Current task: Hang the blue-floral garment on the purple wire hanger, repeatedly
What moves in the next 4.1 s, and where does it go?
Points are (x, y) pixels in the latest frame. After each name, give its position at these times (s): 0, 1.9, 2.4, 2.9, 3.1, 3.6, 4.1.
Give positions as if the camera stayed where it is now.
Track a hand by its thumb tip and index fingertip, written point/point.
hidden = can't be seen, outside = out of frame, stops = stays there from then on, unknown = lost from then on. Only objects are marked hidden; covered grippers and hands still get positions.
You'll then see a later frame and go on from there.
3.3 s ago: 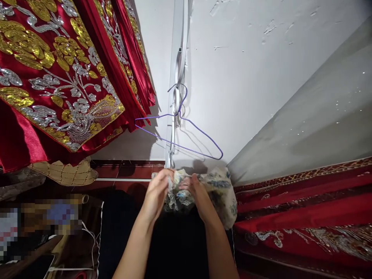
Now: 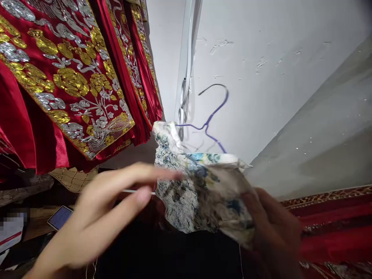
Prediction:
blue-floral garment: (195, 190) (176, 183) (168, 173) (175, 174) (176, 172) (173, 177) (165, 171)
purple wire hanger: (203, 138) (178, 142) stops
left hand: (142, 205)/(154, 183) (167, 182)/(162, 188) (164, 181)/(163, 191) (173, 200)/(176, 198) (174, 201)/(175, 204) (175, 155)/(178, 149) unknown
right hand: (243, 197)/(234, 192) (227, 153)/(220, 155) (175, 184)/(173, 197) unknown

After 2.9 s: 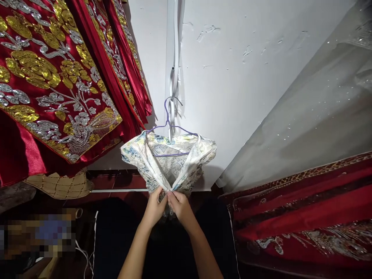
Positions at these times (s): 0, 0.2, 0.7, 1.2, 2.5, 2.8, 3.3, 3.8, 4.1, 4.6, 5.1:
blue-floral garment: (169, 169) (170, 166) (167, 172) (159, 167) (156, 187) (162, 180) (179, 173) (178, 170) (178, 166) (118, 221) (168, 167)
purple wire hanger: (169, 136) (169, 136) (169, 136) (169, 136) (169, 136) (169, 136) (169, 136) (169, 136) (146, 129) (138, 164) (172, 130)
left hand: (170, 194)/(172, 192) (171, 195)/(172, 198) (168, 150)/(171, 143) unknown

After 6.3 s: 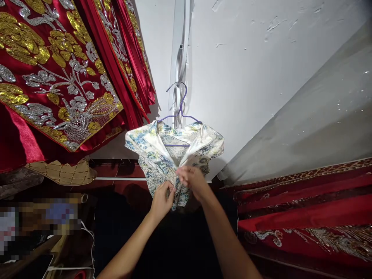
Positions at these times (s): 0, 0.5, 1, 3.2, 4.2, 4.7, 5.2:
blue-floral garment: (173, 157) (174, 162) (163, 156) (182, 184) (165, 174) (192, 165) (182, 166)
left hand: (173, 189)/(173, 193) (172, 143)/(173, 132) (106, 148)/(110, 144) (148, 197)/(149, 195) (151, 138)/(161, 124) (150, 127)/(156, 128) (124, 130)/(138, 131)
right hand: (175, 169)/(178, 177) (181, 139)/(177, 146) (170, 177)/(171, 185) (202, 151)/(195, 150) (193, 164)/(186, 160) (246, 132)/(240, 142) (242, 143)/(228, 150)

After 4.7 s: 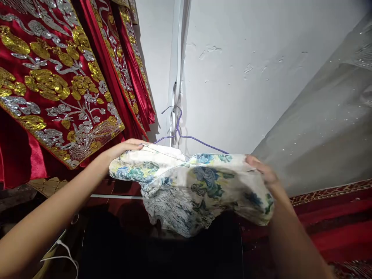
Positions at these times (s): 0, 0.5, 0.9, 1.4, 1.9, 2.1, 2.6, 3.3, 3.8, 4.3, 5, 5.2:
blue-floral garment: (186, 184) (177, 185) (193, 174) (178, 196) (199, 201) (151, 227) (152, 192) (170, 181) (169, 176) (169, 174) (169, 178) (172, 177)
purple wire hanger: (179, 144) (179, 144) (196, 127) (176, 140) (191, 134) (163, 155) (146, 148) (168, 146) stops
left hand: (147, 146)/(153, 147) (124, 148)/(136, 149) (138, 159)/(141, 143) (178, 148)/(188, 145) (222, 165)/(211, 140) (162, 197)/(170, 184) (134, 147)/(138, 152) (170, 199)/(177, 190) (169, 203)/(167, 209) (166, 206)/(171, 202) (168, 184)/(154, 180) (171, 168)/(154, 164)
right hand: (236, 152)/(232, 162) (233, 163)/(222, 169) (269, 149)/(262, 154) (194, 202)/(189, 176) (214, 186)/(202, 170) (201, 183)/(197, 176) (207, 141)/(206, 146) (224, 159)/(218, 159) (200, 187)/(202, 186) (167, 208)/(169, 215) (170, 204)/(173, 213) (173, 200)/(177, 210)

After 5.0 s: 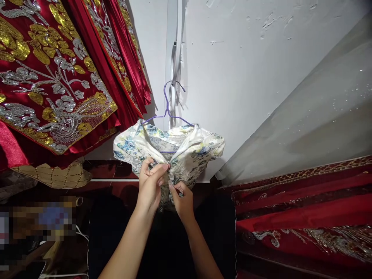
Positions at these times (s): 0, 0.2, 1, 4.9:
blue-floral garment: (170, 161) (173, 160) (170, 162) (170, 185)
left hand: (169, 167)/(153, 163) (172, 150)/(153, 147) (169, 139)/(148, 136) (130, 181)/(118, 186)
right hand: (171, 186)/(174, 194) (174, 183)/(178, 191) (174, 137)/(170, 133) (197, 153)/(194, 157)

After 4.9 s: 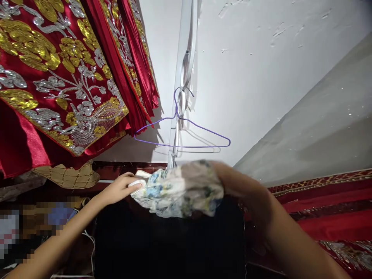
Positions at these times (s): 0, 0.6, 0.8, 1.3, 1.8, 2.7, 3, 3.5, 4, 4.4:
blue-floral garment: (180, 190) (161, 195) (164, 189) (169, 187) (186, 176) (195, 172) (198, 164) (135, 234) (175, 175) (167, 168)
purple wire hanger: (179, 128) (179, 128) (179, 128) (179, 128) (179, 128) (179, 128) (174, 122) (115, 173) (204, 138) (182, 126)
left hand: (140, 184)/(128, 189) (139, 194)/(134, 199) (130, 178)/(131, 181) (141, 160)/(143, 160) (150, 149)/(152, 138) (152, 132)/(149, 123) (151, 132)/(146, 138) (127, 117)/(147, 144) (137, 156)/(157, 158) (147, 183)/(146, 177)
right hand: (209, 158)/(205, 162) (180, 152)/(179, 151) (189, 158)/(191, 163) (186, 163)/(187, 167) (224, 156)/(234, 134) unknown

